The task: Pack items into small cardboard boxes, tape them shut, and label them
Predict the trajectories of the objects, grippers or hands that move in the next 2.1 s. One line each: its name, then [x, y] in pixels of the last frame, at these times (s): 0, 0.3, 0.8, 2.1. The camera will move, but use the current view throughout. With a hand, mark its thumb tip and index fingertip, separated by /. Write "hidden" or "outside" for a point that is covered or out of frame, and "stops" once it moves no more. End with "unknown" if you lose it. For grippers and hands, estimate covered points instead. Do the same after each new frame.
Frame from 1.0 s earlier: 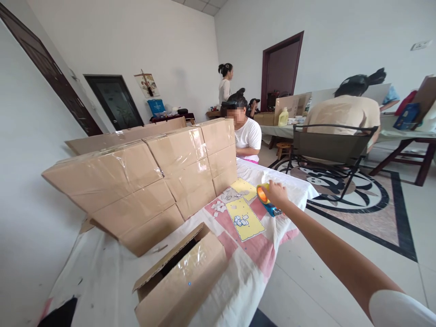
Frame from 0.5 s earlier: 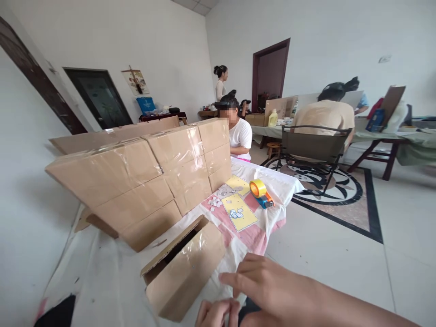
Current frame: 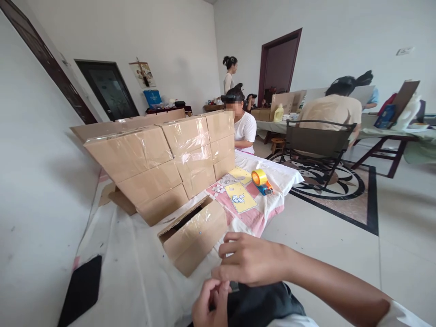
small cardboard box: [195, 234] [195, 234] [199, 224] [196, 224]
left hand: [225, 278]/[225, 284] [229, 286]/[230, 287] [204, 233]/[193, 211] [203, 235]/[192, 214]
right hand: [224, 279]/[217, 276] [243, 221]/[239, 220] [246, 228]/[240, 223] [225, 208]/[221, 203]

